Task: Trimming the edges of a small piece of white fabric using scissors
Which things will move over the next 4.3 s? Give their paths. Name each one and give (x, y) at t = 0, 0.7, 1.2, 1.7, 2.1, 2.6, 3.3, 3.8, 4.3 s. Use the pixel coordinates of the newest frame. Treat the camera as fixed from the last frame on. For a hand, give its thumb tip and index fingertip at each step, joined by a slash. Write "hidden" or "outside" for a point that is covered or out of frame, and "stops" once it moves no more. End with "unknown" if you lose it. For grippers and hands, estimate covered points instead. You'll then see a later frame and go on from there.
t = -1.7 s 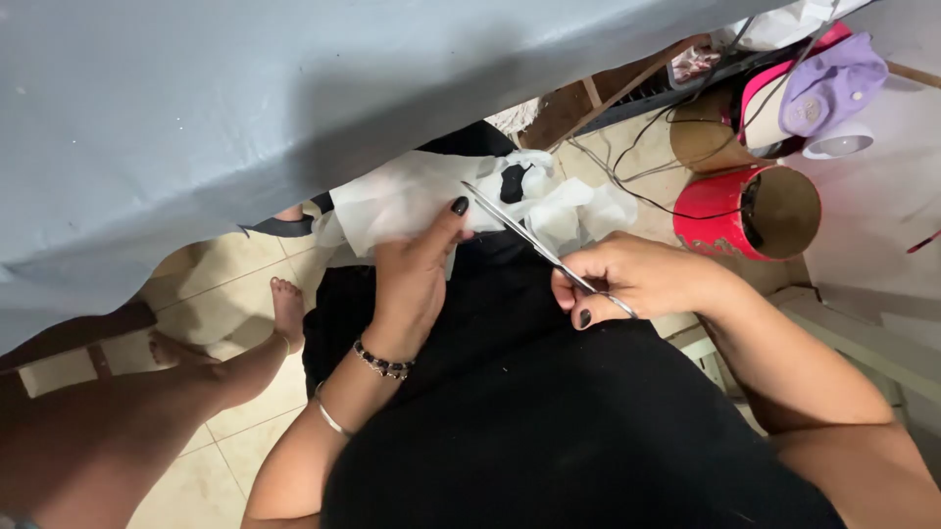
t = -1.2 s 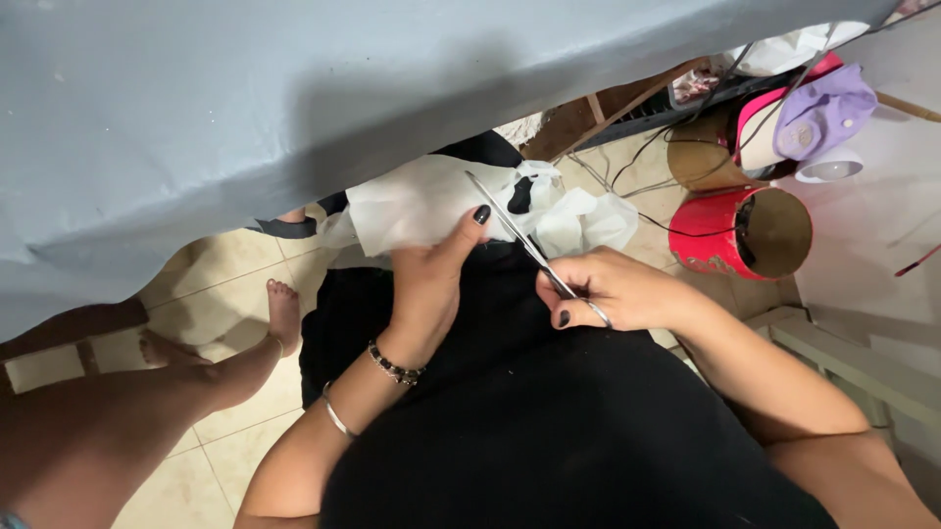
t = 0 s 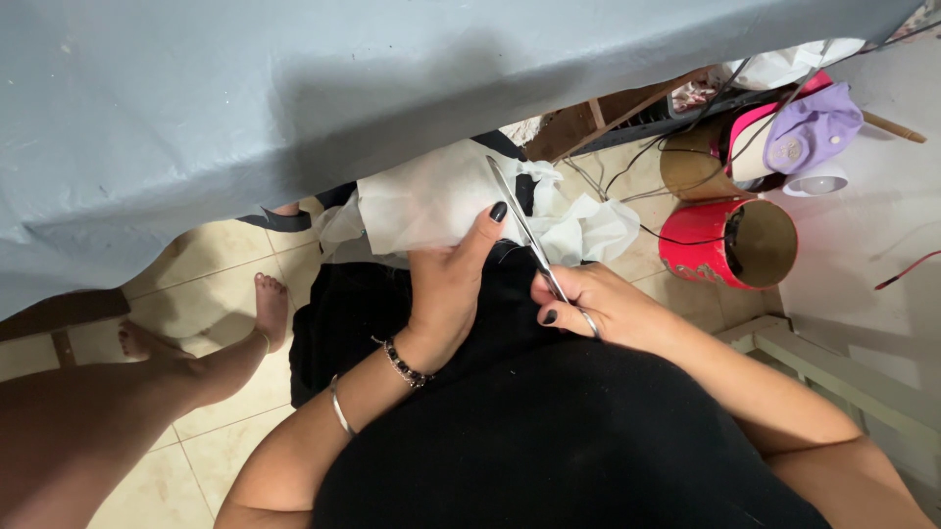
metal scissors: (535, 253) (542, 253) (547, 260) (552, 256) (566, 267) (585, 274) (585, 280) (584, 281) (624, 288)
white fabric piece: (429, 198) (432, 206) (442, 226) (443, 230) (443, 237) (448, 242) (445, 246) (446, 251) (451, 256)
left hand: (498, 210)/(464, 179) (502, 225)/(466, 186) (510, 261)/(483, 213) (506, 264)/(484, 218) (498, 279)/(468, 224) (490, 291)/(459, 238) (491, 311)/(476, 243) (488, 322)/(477, 256) (511, 331)/(507, 256)
right hand: (537, 313)/(539, 305) (554, 333)/(569, 319) (564, 355)/(567, 317) (561, 347)/(574, 318) (579, 356)/(589, 317) (602, 356)/(619, 317) (620, 372)/(610, 322) (610, 370)/(612, 323) (647, 368)/(664, 326)

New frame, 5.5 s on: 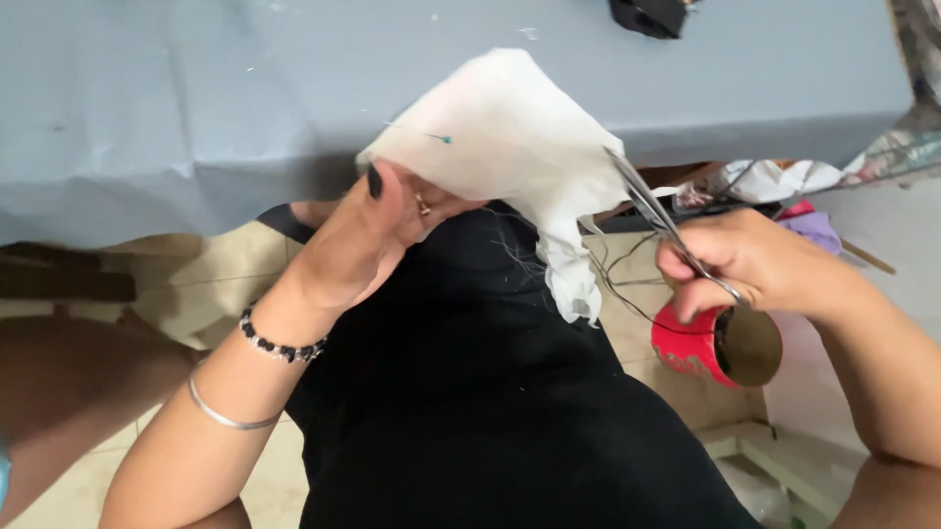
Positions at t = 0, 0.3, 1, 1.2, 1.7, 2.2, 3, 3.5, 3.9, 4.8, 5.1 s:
metal scissors: (669, 229) (610, 241) (606, 275) (578, 272) outside (772, 286) (619, 286) (566, 272) (566, 278) (578, 277) (594, 272)
white fabric piece: (500, 140) (429, 149) (335, 257) (313, 265) (460, 209) (466, 231) (422, 241) (402, 249) (398, 246) (396, 238) (396, 239)
left hand: (387, 165)/(472, 134) (444, 187)/(413, 122) (260, 257)/(222, 203) (246, 268)/(207, 213) (389, 207)/(278, 122) (426, 242)/(390, 195) (402, 255)/(376, 224) (430, 279)/(414, 240) (447, 280)/(428, 239) (446, 270)/(425, 228) (445, 274)/(430, 238)
right hand: (665, 311)/(701, 277) (635, 334)/(658, 280) (577, 303)/(590, 273) (561, 295)/(575, 282) (853, 193)/(929, 199) (739, 287)/(752, 276) (623, 354)/(615, 310) (619, 339)/(620, 292) (615, 347)/(593, 299) (633, 339)/(616, 304) (650, 353)/(629, 304)

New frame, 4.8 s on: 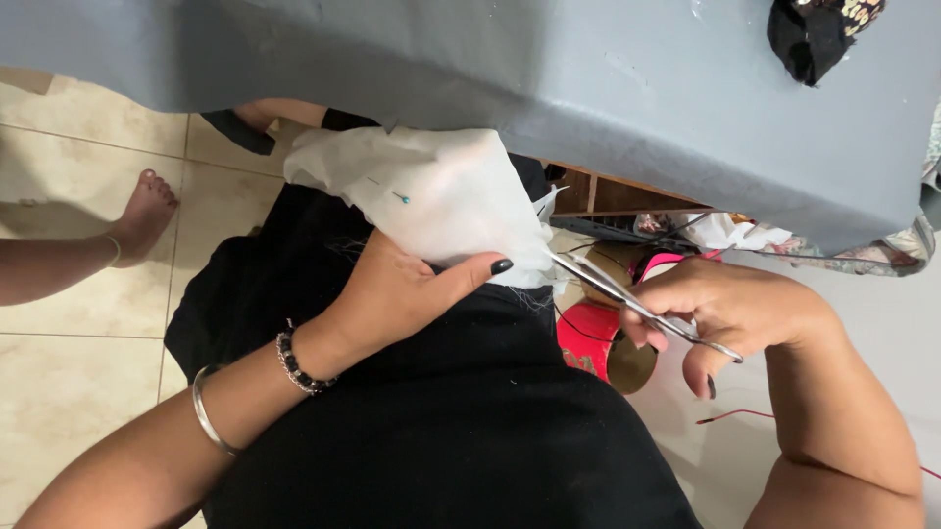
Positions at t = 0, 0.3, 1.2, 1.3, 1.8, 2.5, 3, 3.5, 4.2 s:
metal scissors: (629, 304) (639, 301) (635, 320) (630, 325) (636, 323) (671, 357) (655, 348) (628, 332) (619, 328)
white fabric piece: (441, 198) (444, 200) (443, 213) (444, 212) (464, 217) (525, 220) (538, 220) (545, 231) (533, 233)
left hand: (497, 259)/(479, 197) (497, 264)/(488, 213) (502, 279)/(496, 153) (498, 275)/(502, 162) (511, 276)/(525, 171) (551, 283)/(581, 174) (566, 283)/(605, 174) (569, 292)/(622, 201) (547, 308)/(596, 234)
right hand: (693, 396)/(655, 343) (686, 406)/(666, 346) (697, 423)/(670, 364) (698, 414)/(659, 367) (709, 417)/(646, 364) (763, 450)/(688, 407) (709, 437)/(672, 391) (653, 418)/(642, 365) (651, 420)/(638, 363)

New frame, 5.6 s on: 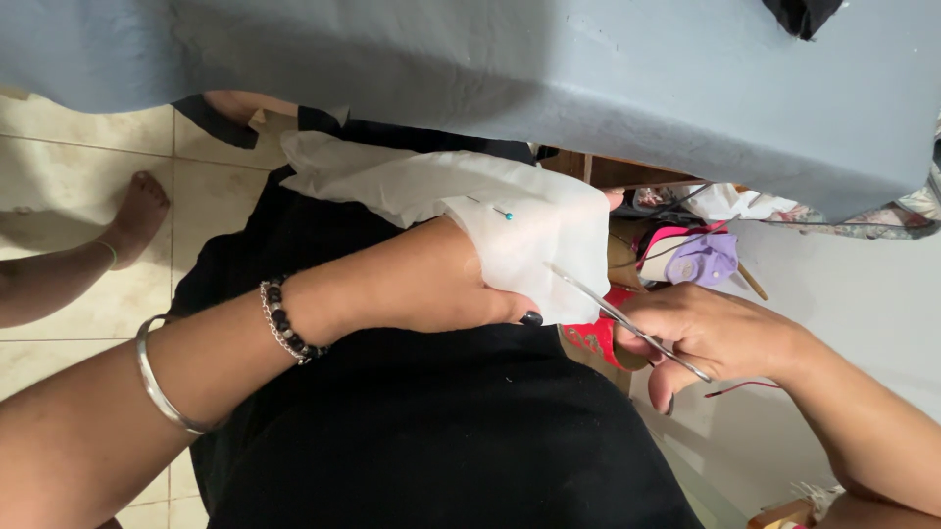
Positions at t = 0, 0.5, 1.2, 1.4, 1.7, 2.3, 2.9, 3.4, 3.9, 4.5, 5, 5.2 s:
metal scissors: (623, 319) (623, 326) (624, 328) (623, 330) (631, 319) (622, 312) (616, 319) (615, 322) (603, 333) (593, 322) (600, 321) (605, 315)
white fabric piece: (522, 228) (531, 240) (529, 244) (531, 248) (511, 236) (525, 237) (535, 245) (534, 246) (503, 222) (471, 216) (486, 202) (485, 198)
left hand: (527, 310)/(591, 231) (528, 324)/(578, 266) (518, 326)/(577, 255) (510, 331)/(550, 280) (503, 335)/(492, 314) (529, 314)/(538, 269) (524, 318)/(471, 282) (519, 319)/(470, 290) (535, 336)/(535, 279) (508, 285)/(494, 188) (536, 277)/(474, 98) (525, 270)/(511, 179)
right hand: (654, 404)/(652, 355) (679, 414)/(656, 357) (658, 408)/(661, 358) (664, 410)/(659, 357) (679, 407)/(677, 356) (662, 400)/(681, 347) (664, 399)/(665, 350) (657, 399)/(676, 347) (640, 400)/(681, 345) (623, 382)/(668, 340) (631, 416)/(643, 350) (628, 407)/(641, 352)

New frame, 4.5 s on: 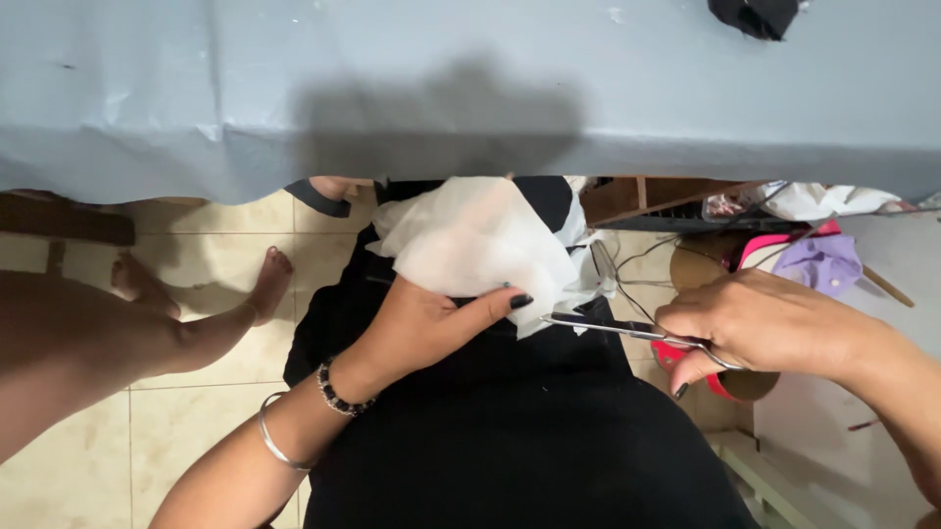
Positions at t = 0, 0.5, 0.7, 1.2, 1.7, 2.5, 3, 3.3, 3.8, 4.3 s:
metal scissors: (632, 332) (632, 328) (636, 322) (623, 316) (632, 309) (622, 306) (617, 303) (615, 303) (619, 307) (623, 311)
white fabric piece: (478, 242) (482, 229) (486, 227) (520, 227) (566, 210) (557, 220) (552, 223) (549, 225) (549, 229) (554, 237)
left hand: (513, 294)/(495, 219) (532, 284)/(464, 155) (526, 280)/(507, 210) (572, 264)/(503, 147) (639, 260)/(597, 179) (636, 274)/(583, 178) (636, 282)/(576, 172) (617, 278)/(551, 159) (605, 275)/(525, 142) (608, 287)/(545, 152)
right hand: (670, 389)/(711, 343) (672, 418)/(681, 354) (669, 410)/(678, 355) (639, 412)/(653, 363) (627, 403)/(627, 347) (606, 395)/(612, 346) (596, 387)/(600, 347) (593, 387)/(601, 351) (626, 398)/(612, 355) (637, 402)/(607, 348)

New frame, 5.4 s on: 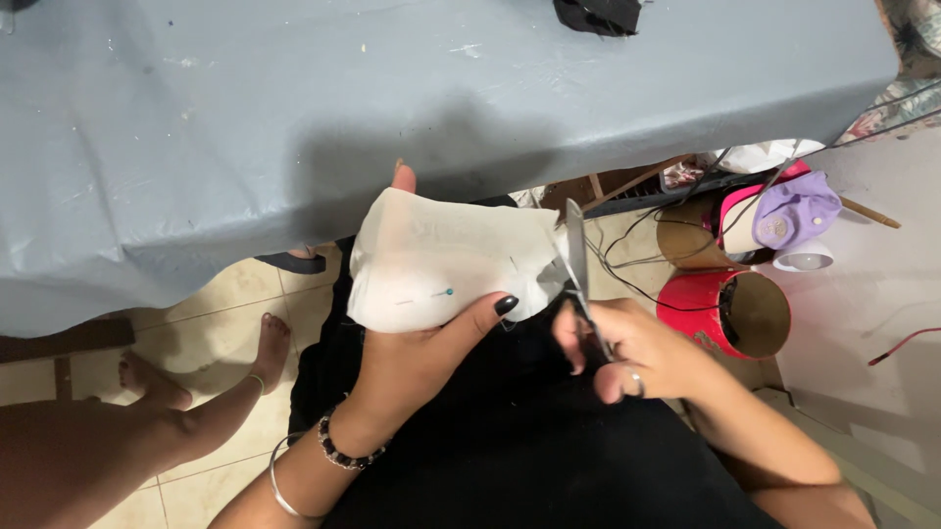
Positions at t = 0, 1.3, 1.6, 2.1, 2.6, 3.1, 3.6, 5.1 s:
metal scissors: (581, 298) (580, 323) (563, 319) (564, 325) (578, 328) (599, 328) (607, 325) (608, 338)
white fabric piece: (444, 262) (461, 267) (463, 274) (459, 282) (453, 285) (451, 290) (447, 293) (473, 282)
left hand: (499, 291)/(394, 175) (527, 309)/(434, 188) (526, 314)/(444, 193) (526, 329)/(459, 199) (520, 340)/(479, 207) (505, 358)/(494, 210) (495, 371)/(510, 223) (500, 336)/(511, 292)
right hand: (617, 387)/(578, 356) (620, 417)/(587, 368) (589, 405)/(557, 357) (594, 410)/(553, 364) (593, 410)/(585, 368) (602, 412)/(613, 365) (615, 416)/(629, 371) (625, 424)/(622, 374)

